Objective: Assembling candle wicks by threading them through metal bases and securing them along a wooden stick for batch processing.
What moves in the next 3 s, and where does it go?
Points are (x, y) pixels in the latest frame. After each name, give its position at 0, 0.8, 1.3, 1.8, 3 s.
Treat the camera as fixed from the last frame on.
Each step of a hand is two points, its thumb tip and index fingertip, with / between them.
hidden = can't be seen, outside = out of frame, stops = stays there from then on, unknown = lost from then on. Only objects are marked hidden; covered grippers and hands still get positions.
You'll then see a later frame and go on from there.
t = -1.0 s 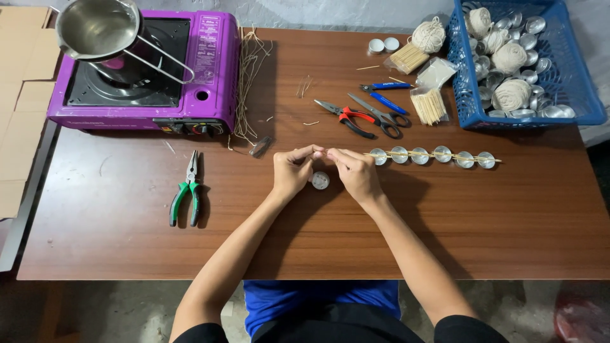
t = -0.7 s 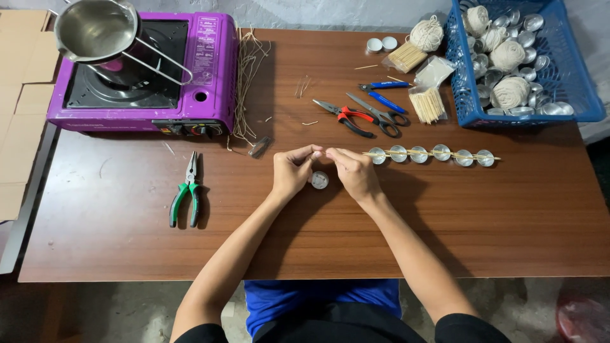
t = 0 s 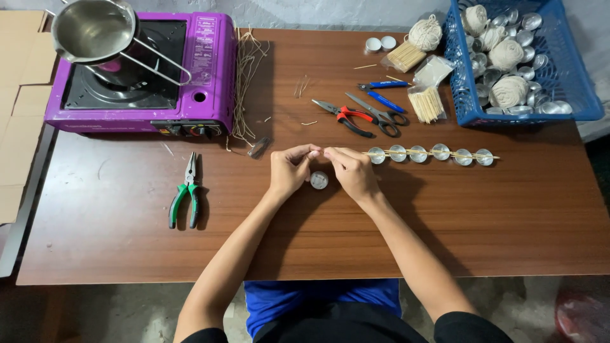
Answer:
short wooden sticks holding a wick: (321, 152) (318, 169) (318, 180) stops
left hand: (318, 152)/(320, 148) (307, 175)/(309, 168) (305, 185)/(308, 177) (304, 186)/(308, 177) (297, 189)/(300, 170)
right hand: (327, 154)/(322, 152) (331, 168)/(327, 168) (331, 180)/(328, 179) (330, 181)/(327, 177) (325, 193)/(323, 167)

